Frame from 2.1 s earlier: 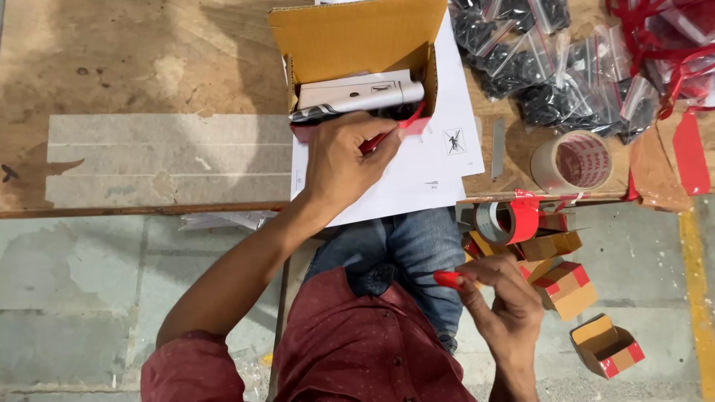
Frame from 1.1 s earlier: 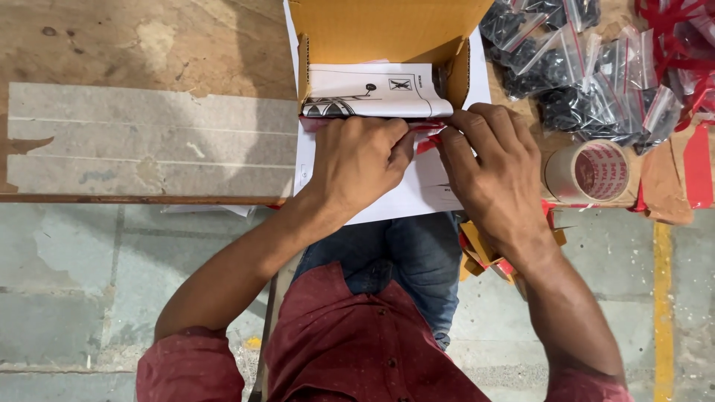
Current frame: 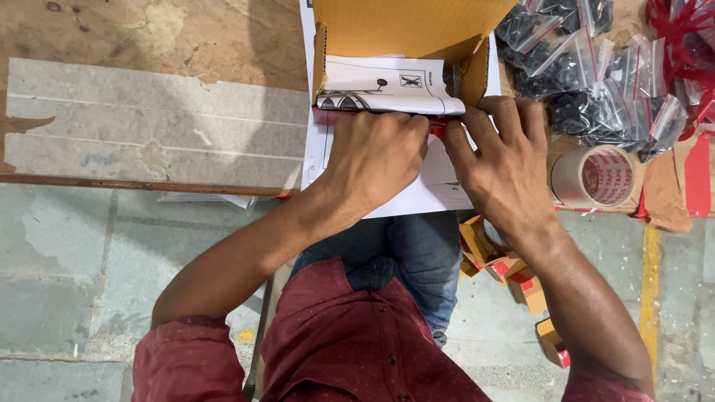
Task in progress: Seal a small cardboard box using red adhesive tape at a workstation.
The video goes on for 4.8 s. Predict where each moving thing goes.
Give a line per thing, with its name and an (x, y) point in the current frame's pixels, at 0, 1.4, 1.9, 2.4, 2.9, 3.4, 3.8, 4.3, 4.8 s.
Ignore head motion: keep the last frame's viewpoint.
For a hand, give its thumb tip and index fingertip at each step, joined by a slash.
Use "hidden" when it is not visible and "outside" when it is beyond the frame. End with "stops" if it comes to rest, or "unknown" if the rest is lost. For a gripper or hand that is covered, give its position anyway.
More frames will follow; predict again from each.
small cardboard box with red taped corners: (400, 61) (405, 65) (409, 69) (408, 72) (410, 76) (407, 80) (412, 80) (416, 81) (409, 74)
folded instruction leaflet: (388, 88) (390, 89) (392, 91) (398, 90) (401, 93) (401, 95) (400, 90) (405, 92) (409, 96)
red ribbon: (433, 125) hidden hidden hidden hidden hidden hidden hidden (416, 135)
piece of red tape: (437, 131) (441, 125) (452, 129) (452, 129) (456, 128) (453, 131) (454, 129) (444, 136) (447, 130)
left hand: (418, 140)/(410, 136) (414, 116)/(441, 75) (416, 118)/(435, 65) (437, 125)/(441, 72) (445, 128)/(440, 94) (441, 131)/(439, 96) (437, 125)/(440, 91) (434, 126)/(443, 94) (407, 161)/(417, 149)
right hand: (456, 145)/(457, 127) (450, 133)/(457, 114) (467, 131)/(480, 65) (478, 148)/(481, 130) (446, 136)/(516, 109) (433, 141)/(505, 106) (451, 154)/(507, 127) (455, 147)/(454, 125) (455, 154)/(453, 125)

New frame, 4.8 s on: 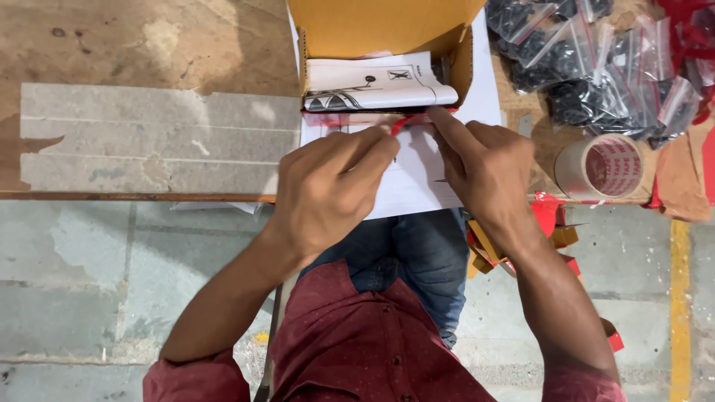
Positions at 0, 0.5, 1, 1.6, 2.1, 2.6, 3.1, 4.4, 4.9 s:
small cardboard box with red taped corners: (385, 63) (387, 59) (388, 61) (383, 58) (383, 69) (383, 60) (385, 73) (378, 88) (377, 80)
folded instruction leaflet: (378, 85) (361, 90) (365, 88) (375, 87) (393, 90) (384, 83) (377, 87) stops
red ribbon: (400, 124) (353, 154) stops
left hand: (383, 151)/(390, 139) (336, 128)/(311, 83) (343, 126)/(362, 108) (341, 129)/(365, 108) (354, 120)/(412, 107) (358, 118)/(419, 95) (342, 85)/(295, 54) (337, 56)/(355, 60) (338, 50)/outside
right hand: (440, 141)/(434, 111) (425, 103)/(380, 81) (404, 86)/(398, 72) (401, 118)/(406, 77) (487, 13)/outside (399, 46)/outside (421, 54)/(464, 22) (449, 60)/(460, 46) (441, 55)/(449, 56)

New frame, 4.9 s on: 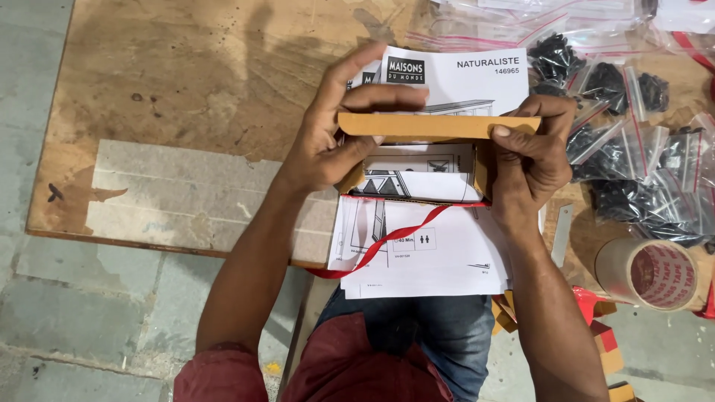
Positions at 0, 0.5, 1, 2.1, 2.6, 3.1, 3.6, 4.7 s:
small cardboard box with red taped corners: (422, 160) (427, 162) (428, 171) (426, 180) (417, 184) (417, 178) (419, 166) (415, 169)
left hand: (386, 134)/(393, 58) (383, 139)/(385, 114) (390, 161)/(382, 153) (381, 215)/(394, 183) (384, 216)/(391, 195) (379, 225)/(390, 195) (383, 214)/(385, 191) (376, 192)/(386, 163)
right hand: (493, 133)/(502, 137) (485, 130)/(494, 137) (446, 166)/(506, 84) (458, 218)/(460, 190) (450, 224)/(443, 201) (447, 230)/(436, 197) (454, 223)/(461, 167) (457, 219)/(467, 181)

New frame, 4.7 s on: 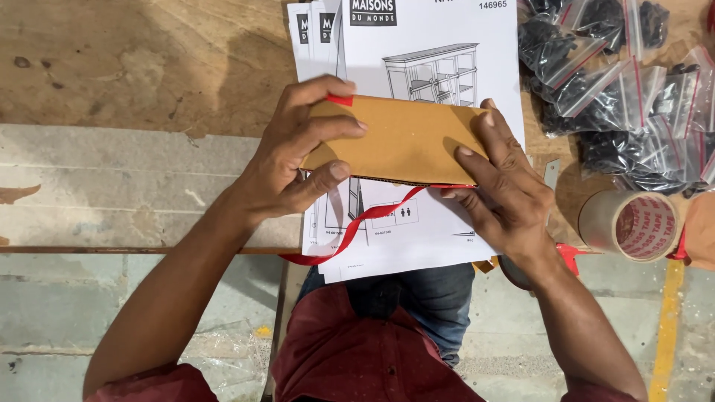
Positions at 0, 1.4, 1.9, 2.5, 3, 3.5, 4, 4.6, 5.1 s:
small cardboard box with red taped corners: (397, 143) (392, 143) (430, 238) stops
red ribbon: (364, 216) (364, 216) (364, 216) (372, 199) (383, 189) (357, 168) (434, 289) (430, 259) (434, 292)
metal cutter blade: (552, 175) (552, 175) (552, 175) (568, 206) (605, 341) (512, 306) (436, 277) (377, 322) (370, 363)
left hand: (351, 171)/(360, 134) (347, 133)/(368, 100) (326, 256)/(313, 195) (286, 259)/(277, 266) (314, 255)/(305, 257) (253, 248)/(257, 237) outside/(380, 400) outside/(367, 395) outside
right hand: (444, 193)/(457, 151) (459, 207)/(496, 154) (500, 271)/(543, 231) (570, 274)/(555, 252) (597, 330)/(599, 329) (572, 384)/(589, 397) (470, 313)/(473, 303) (405, 356)/(395, 340) (401, 396)/(388, 381)

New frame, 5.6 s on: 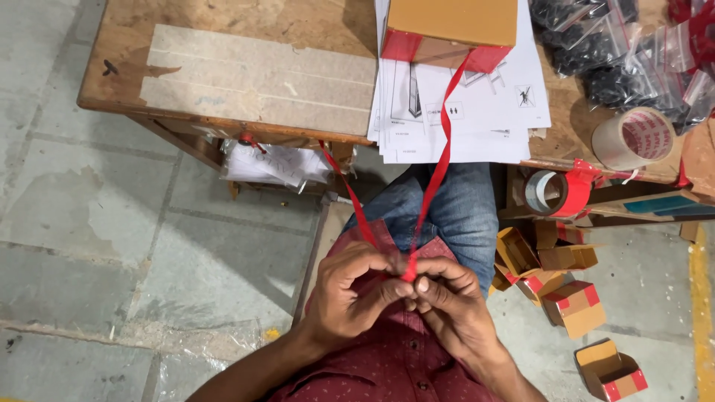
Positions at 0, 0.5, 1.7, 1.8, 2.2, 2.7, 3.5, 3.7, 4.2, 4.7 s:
red ribbon: (442, 165) (446, 160) (415, 170) (409, 170) (408, 164) (415, 161) (414, 163) (410, 163) (406, 164) (404, 146)
metal cutter blade: (400, 266) (398, 280) (441, 267) (439, 271) (433, 258) (450, 243) (511, 247) (527, 248) (569, 251) (630, 264)
left hand: (409, 288)/(394, 279) (426, 317)/(442, 262) (423, 238)/(425, 233) (422, 226)/(427, 226) (425, 210)/(432, 206) (429, 212)/(434, 211) (430, 217)/(432, 213) (421, 216)/(425, 216) (416, 226)/(408, 222) (326, 277)/(345, 243)
right hand: (425, 284)/(416, 271) (428, 292)/(422, 277) (476, 282)/(461, 270) (468, 283)/(458, 275) (448, 281)/(431, 267) (450, 270)/(445, 272) (479, 253)/(473, 243) (492, 240)/(487, 239) (581, 265)/(574, 264) (626, 277)/(620, 283)

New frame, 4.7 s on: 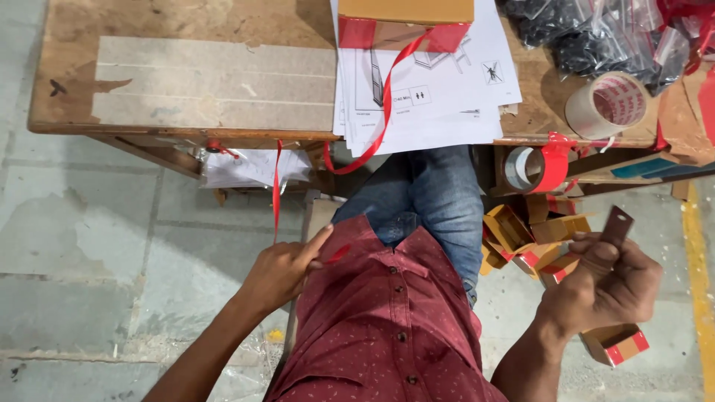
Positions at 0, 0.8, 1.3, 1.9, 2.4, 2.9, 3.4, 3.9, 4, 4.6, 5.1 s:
small cardboard box with red taped corners: (404, 21) (404, 21) (404, 21) (398, 16) (394, 24) (393, 38) (403, 41) (394, 50) (389, 48) (384, 79) (387, 63)
red ribbon: (384, 121) (397, 105) (449, 138) (506, 146) (500, 142) (494, 56) (454, 82) (472, 53) stops
metal cutter blade: (616, 228) (512, 118) stops
roll of red tape: (536, 169) (536, 169) (536, 169) (536, 169) (536, 169) (536, 169) (536, 169) (515, 199) (511, 210) (521, 244) (451, 113)
left hand: (318, 262)/(333, 226) (398, 162)/(389, 118) (504, 205)/(508, 163) (599, 223)/(622, 176) (490, 148)/(506, 116) (426, 93)/(420, 76) (413, 102)/(413, 79) (403, 101)/(407, 79) (405, 99)/(407, 77) (412, 125)/(406, 120) (461, 120)/(449, 77)
right hand: (615, 240)/(610, 245) (547, 140)/(561, 123) (433, 140)/(444, 95) (418, 103)/(419, 69) (440, 76)/(446, 68) (512, 39)/(512, 31) (618, 88)/(622, 93) (532, 199)/(533, 193) (529, 209)/(530, 206) (546, 254)/(550, 254) (489, 153)/(493, 150)

